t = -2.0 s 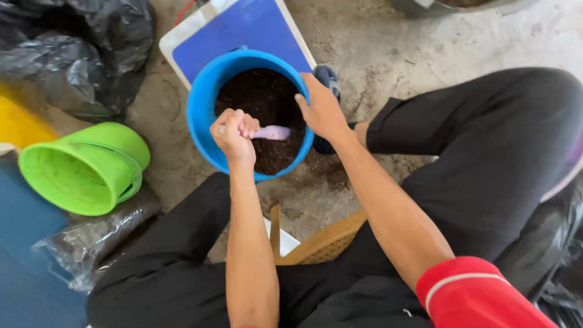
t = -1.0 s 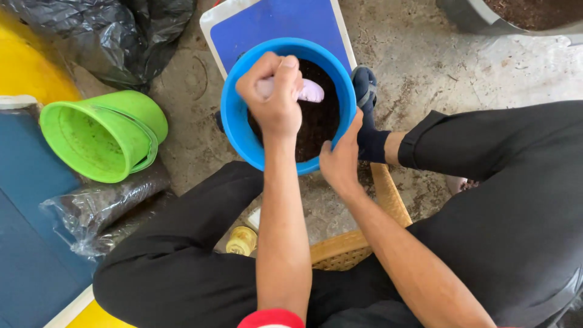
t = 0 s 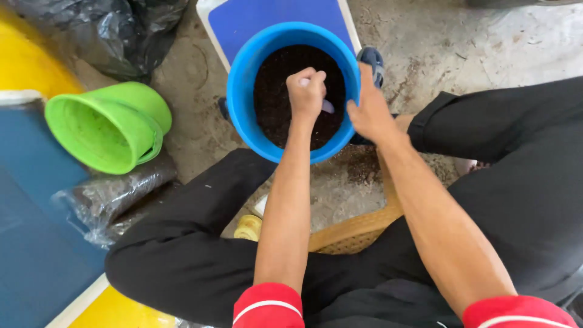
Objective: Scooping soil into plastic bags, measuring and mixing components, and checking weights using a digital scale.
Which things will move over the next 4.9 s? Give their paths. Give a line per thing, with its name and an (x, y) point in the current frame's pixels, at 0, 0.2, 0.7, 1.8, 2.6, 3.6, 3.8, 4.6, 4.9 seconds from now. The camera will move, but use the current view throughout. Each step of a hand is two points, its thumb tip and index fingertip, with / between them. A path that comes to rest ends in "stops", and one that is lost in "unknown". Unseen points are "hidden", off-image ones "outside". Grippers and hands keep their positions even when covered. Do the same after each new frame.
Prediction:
small lilac plastic scoop: (322, 102) (318, 114) (321, 101) (280, 101) (272, 101) (314, 106) (321, 115) (308, 111) (246, 95)
blue bucket of soil: (294, 93) (299, 93) (281, 100) (292, 94) (287, 108) (292, 91) (298, 100) (272, 113) (267, 108)
left hand: (328, 73)/(325, 91) (317, 87)/(314, 107) (323, 71)/(320, 86) (262, 71)/(259, 96) (253, 75)/(253, 106) (317, 81)/(315, 93) (321, 93)/(317, 107) (310, 84)/(307, 99) (221, 82)/(223, 102)
right hand: (353, 100)/(354, 62) (350, 76)/(364, 45) (340, 123)/(346, 78) (350, 93)/(379, 64) (333, 117)/(364, 88) (332, 135)/(368, 93) (351, 131)/(369, 84) (332, 118)/(331, 63) (303, 135)/(348, 105)

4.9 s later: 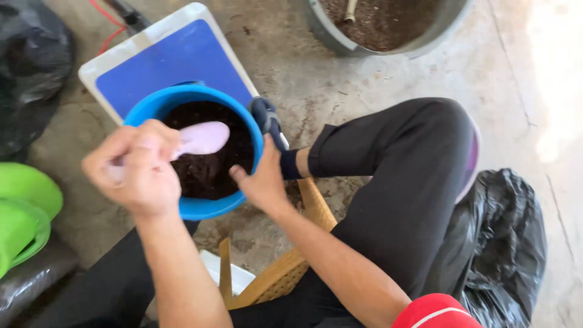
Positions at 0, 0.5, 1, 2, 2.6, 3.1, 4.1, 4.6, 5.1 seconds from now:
small lilac plastic scoop: (180, 144) (226, 165) (243, 143) (236, 155) (252, 137) (253, 130) (259, 155) (243, 149) (230, 177)
blue bucket of soil: (194, 151) (198, 162) (213, 141) (209, 152) (215, 143) (225, 148) (222, 160) stops
left hand: (150, 136)/(155, 156) (213, 143)/(211, 163) (234, 116)/(238, 130) (233, 130)/(228, 146) (254, 110)/(253, 123) (255, 108)/(254, 124) (259, 129)/(257, 141) (256, 127)/(250, 150) (222, 152)/(218, 172)
right hand: (238, 168)/(273, 132) (257, 152)/(252, 112) (265, 176)/(280, 147) (266, 171)/(273, 132) (277, 169)/(295, 122) (263, 184)/(287, 148) (275, 185)/(285, 151) (268, 182)/(294, 148) (281, 160)/(284, 140)

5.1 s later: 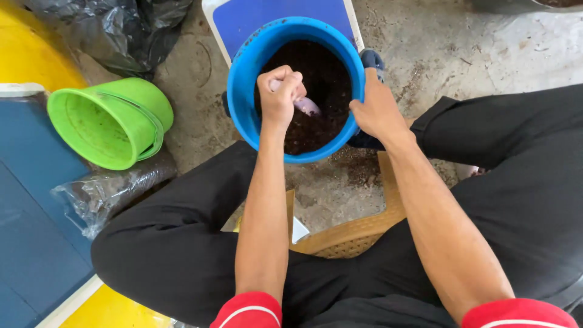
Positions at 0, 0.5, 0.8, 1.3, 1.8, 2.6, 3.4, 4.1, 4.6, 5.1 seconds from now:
small lilac plastic scoop: (300, 102) (330, 92) (307, 101) (340, 99) (319, 97) (321, 97) (315, 111) (311, 115) (338, 99) (309, 106)
blue bucket of soil: (296, 90) (296, 82) (295, 81) (309, 87) (301, 90) (304, 89) (304, 93) (285, 97) (304, 92) (302, 98)
left hand: (298, 74)/(289, 94) (344, 61)/(340, 74) (310, 75)/(300, 95) (356, 64)/(351, 76) (333, 72)/(321, 95) (331, 78)/(317, 96) (329, 85)/(314, 102) (324, 90)/(313, 104) (337, 66)/(333, 83) (307, 73)/(300, 96)
right hand: (357, 104)/(367, 84) (330, 138)/(361, 105) (358, 110)/(372, 60) (341, 135)/(366, 117) (354, 108)/(382, 69) (365, 99)/(388, 52) (370, 90)/(391, 44) (346, 119)/(354, 74) (328, 149)/(376, 118) (359, 119)/(374, 72)

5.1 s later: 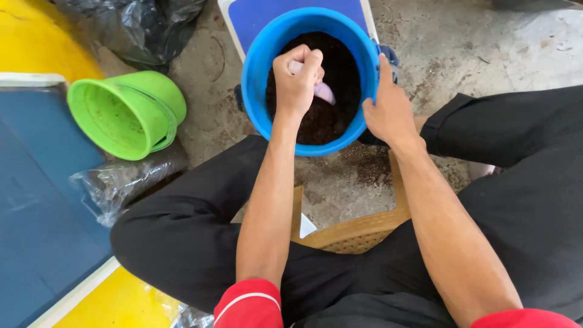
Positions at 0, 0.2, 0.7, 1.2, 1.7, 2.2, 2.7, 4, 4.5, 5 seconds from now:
small lilac plastic scoop: (317, 87) (293, 58) (299, 60) (285, 89) (301, 97) (288, 85) hidden (310, 111) (292, 85) (295, 94)
blue bucket of soil: (311, 82) (306, 85) (312, 80) (310, 75) (311, 73) (312, 72) (314, 77) (305, 71) stops
left hand: (317, 53)/(309, 77) (285, 28)/(289, 52) (289, 66)/(290, 67) (279, 105)/(271, 103) (301, 103)/(297, 107) (275, 98)/(273, 94) (303, 119)/(304, 116) (308, 118)/(307, 114) (292, 106)/(285, 86) (293, 57)/(297, 59)
right hand: (368, 104)/(385, 56) (364, 103)/(382, 60) (361, 107)/(383, 74) (361, 99)/(378, 77) (363, 100)/(381, 76) (364, 99)/(381, 79) (366, 97)/(382, 78) (359, 91)/(375, 71) (359, 90)/(374, 69) (362, 92)/(382, 70)

